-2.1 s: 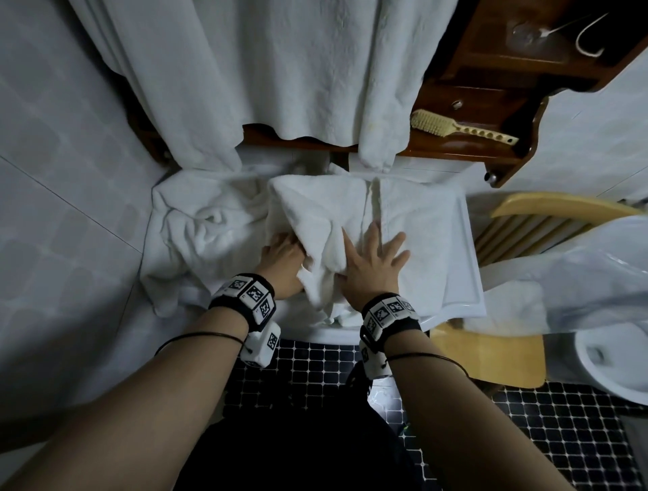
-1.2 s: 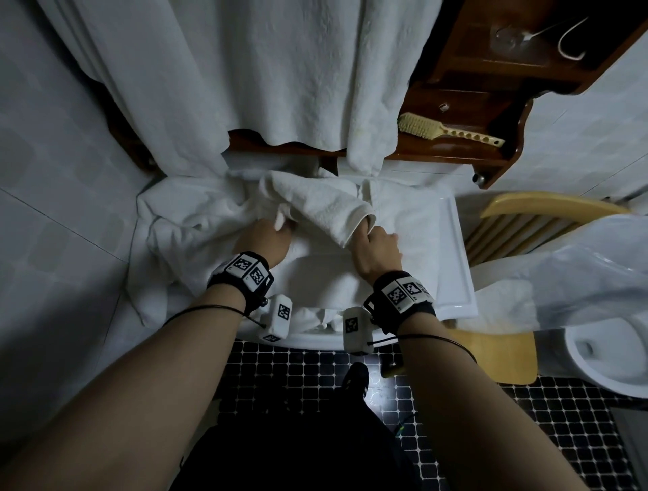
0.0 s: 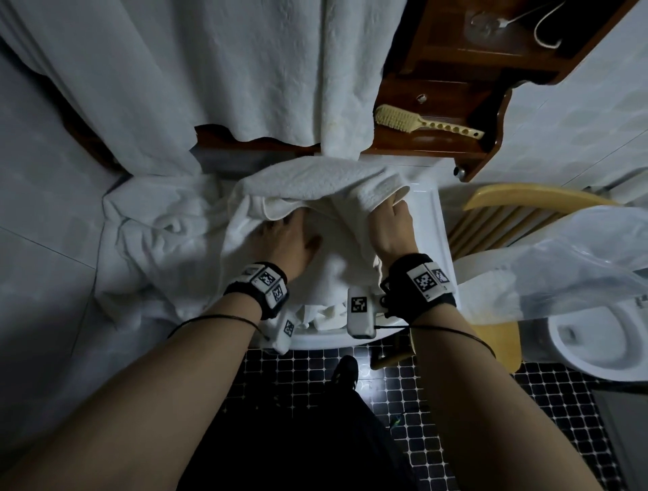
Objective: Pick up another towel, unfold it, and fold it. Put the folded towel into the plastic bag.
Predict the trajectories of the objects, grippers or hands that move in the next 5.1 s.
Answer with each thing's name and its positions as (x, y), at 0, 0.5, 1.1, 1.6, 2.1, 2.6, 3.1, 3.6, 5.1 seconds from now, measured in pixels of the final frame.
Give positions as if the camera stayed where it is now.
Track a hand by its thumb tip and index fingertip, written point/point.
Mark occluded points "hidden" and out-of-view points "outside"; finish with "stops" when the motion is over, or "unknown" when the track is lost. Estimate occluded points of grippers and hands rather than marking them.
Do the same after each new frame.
white towel: (329, 223) (319, 224) (323, 232) (332, 232) (340, 234) (348, 232) (309, 230) (274, 211) (526, 295)
clear plastic bag: (547, 271) (547, 271) (547, 271) (547, 271) (547, 271) (547, 271) (547, 271) (547, 271) (573, 260)
left hand: (322, 237)/(305, 217) (282, 173)/(279, 185) (272, 208)/(238, 205) (350, 251)/(362, 229) (310, 253)/(375, 222) (310, 259)/(355, 227) (251, 219)/(251, 191) (238, 231)/(235, 217) (508, 330)/(541, 316)
right hand: (392, 186)/(386, 202) (298, 255)/(310, 233) (364, 232)/(372, 201) (389, 243)/(408, 223) (389, 236)/(420, 252) (388, 245)/(398, 228) (302, 268)/(332, 190) (248, 249)/(240, 202) (569, 288)/(559, 253)

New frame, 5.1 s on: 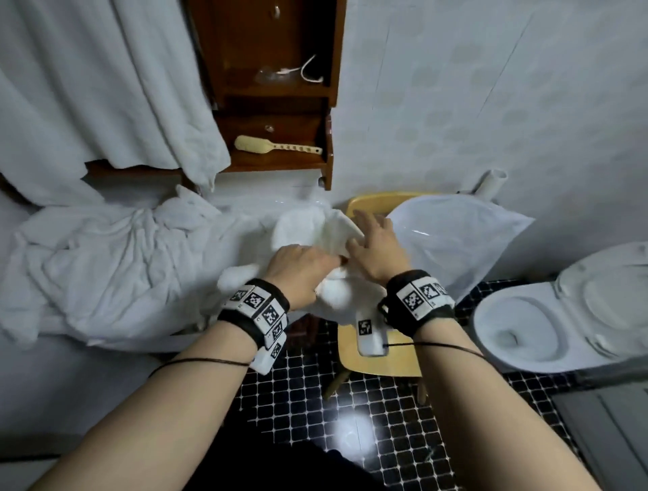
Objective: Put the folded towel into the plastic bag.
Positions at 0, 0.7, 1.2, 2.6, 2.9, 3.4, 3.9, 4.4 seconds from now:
white towel: (324, 253) (372, 252) (354, 243) (441, 144) (490, 131) (466, 170) (438, 227) (409, 268)
clear plastic bag: (440, 248) (457, 243) (453, 241) (407, 256) (420, 264) (409, 276) (403, 272) (432, 261)
left hand: (312, 282)/(336, 267) (338, 251)/(395, 208) (329, 239)/(381, 207) (418, 156)/(439, 125) (438, 171)/(409, 116) (391, 225)/(385, 221) (388, 222)/(388, 204) (421, 241)/(420, 210)
right hand: (350, 242)/(354, 221) (387, 239)/(389, 214) (371, 225)/(377, 238) (424, 167)/(449, 149) (490, 159)/(512, 150) (466, 195)/(480, 167) (465, 241)/(444, 233) (421, 264)/(411, 257)

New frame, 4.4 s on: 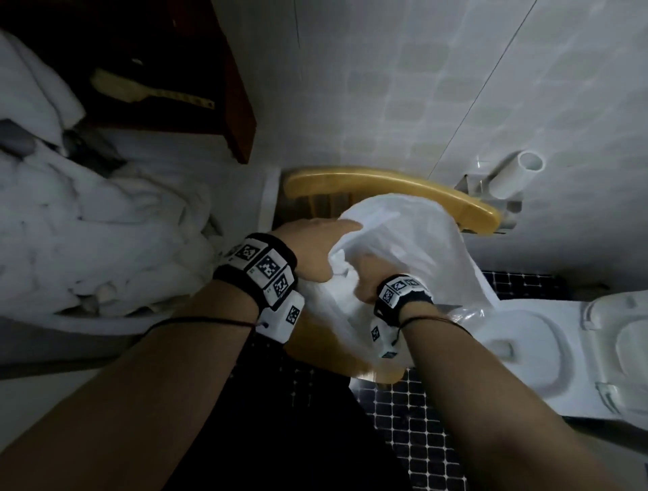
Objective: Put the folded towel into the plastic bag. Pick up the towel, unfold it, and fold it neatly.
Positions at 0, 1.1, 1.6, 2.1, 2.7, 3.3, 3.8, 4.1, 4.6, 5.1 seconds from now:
white towel: (339, 289) (342, 304) (352, 326) stops
clear plastic bag: (400, 268) (383, 275) (370, 293) (394, 291) stops
white towel: hidden hidden hidden hidden (87, 233) (20, 243) outside outside outside outside
left hand: (335, 273)/(357, 219) (325, 257)/(345, 204) (322, 235)/(331, 251) (195, 211)/(198, 220) (40, 230)/(2, 201) outside/(3, 215) outside outside outside outside
right hand: (363, 283)/(358, 268) (360, 312)/(362, 301) (354, 224)/(357, 234) (189, 194)/(213, 180) (114, 233)/(128, 206) (42, 261)/(43, 182) outside outside outside outside

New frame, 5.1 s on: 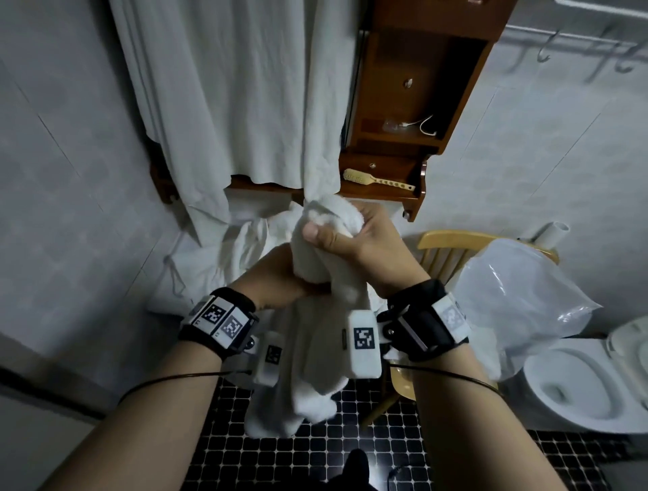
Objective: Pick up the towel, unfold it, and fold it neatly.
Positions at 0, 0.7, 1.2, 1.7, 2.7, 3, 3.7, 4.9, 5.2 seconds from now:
white towel: (316, 314) (321, 326) (346, 332) (342, 316) (344, 308) (352, 322) (342, 323) (330, 329) (333, 325)
left hand: (322, 291)/(326, 269) (289, 259)/(275, 253) (333, 297)/(337, 278) (333, 266)/(330, 237) (333, 331)/(325, 315) (359, 302)/(346, 262) (320, 321)/(312, 316) (296, 292)/(305, 278) (304, 300)/(324, 308)
right hand: (308, 232)/(319, 234) (389, 304)/(397, 308) (343, 297)/(358, 298) (362, 317)/(357, 329) (382, 261)/(383, 261) (370, 283)/(365, 268) (394, 272)/(389, 254) (383, 262)/(387, 266) (355, 254)/(351, 245)

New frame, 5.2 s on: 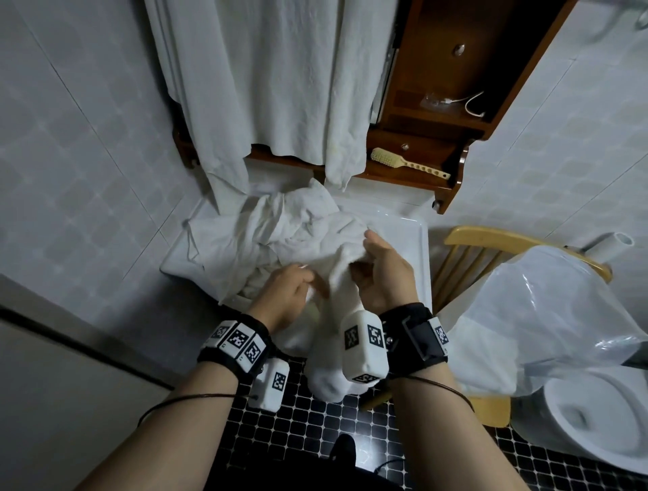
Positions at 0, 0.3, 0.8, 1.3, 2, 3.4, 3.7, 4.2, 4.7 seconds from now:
white towel: (329, 319) (324, 326) (327, 321) (316, 331) (295, 332) (304, 332) (302, 326) (298, 316) (276, 322)
left hand: (303, 287)/(322, 299) (344, 308)/(325, 284) (317, 321)/(322, 295) (301, 284)/(274, 289) (302, 275)/(286, 268) (302, 254)/(310, 269) (302, 240)/(317, 257) (277, 225)/(272, 243) (261, 238)/(277, 224)
right hand: (364, 246)/(361, 236) (359, 240)/(350, 230) (373, 235)/(362, 228) (374, 288)/(377, 296) (309, 270)/(321, 281) (309, 263)/(311, 261) (311, 254)/(318, 257) (303, 268)/(309, 267) (274, 257)/(291, 278)

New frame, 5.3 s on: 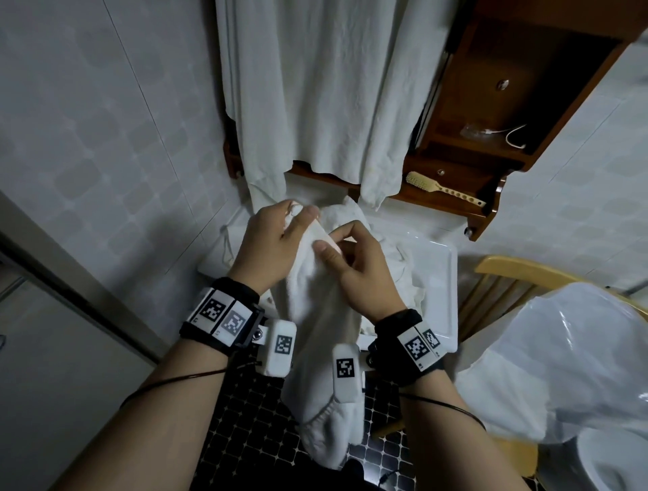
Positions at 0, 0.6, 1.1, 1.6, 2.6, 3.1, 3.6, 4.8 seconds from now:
white towel: (316, 319) (305, 297) (292, 294) (300, 295) (316, 298) (311, 295) (309, 297) (341, 321)
left hand: (312, 207)/(307, 226) (269, 165)/(272, 181) (282, 155)/(284, 171) (240, 139)/(248, 158) (255, 142)/(260, 156) (258, 136)/(266, 151) (250, 137)/(256, 155) (340, 279)/(327, 277)
right hand: (319, 242)/(332, 250) (328, 303)/(341, 293) (298, 314)/(289, 312) (343, 314)/(342, 286) (362, 307)/(370, 290) (348, 326)/(350, 309) (354, 316)/(362, 314) (366, 262)/(361, 253)

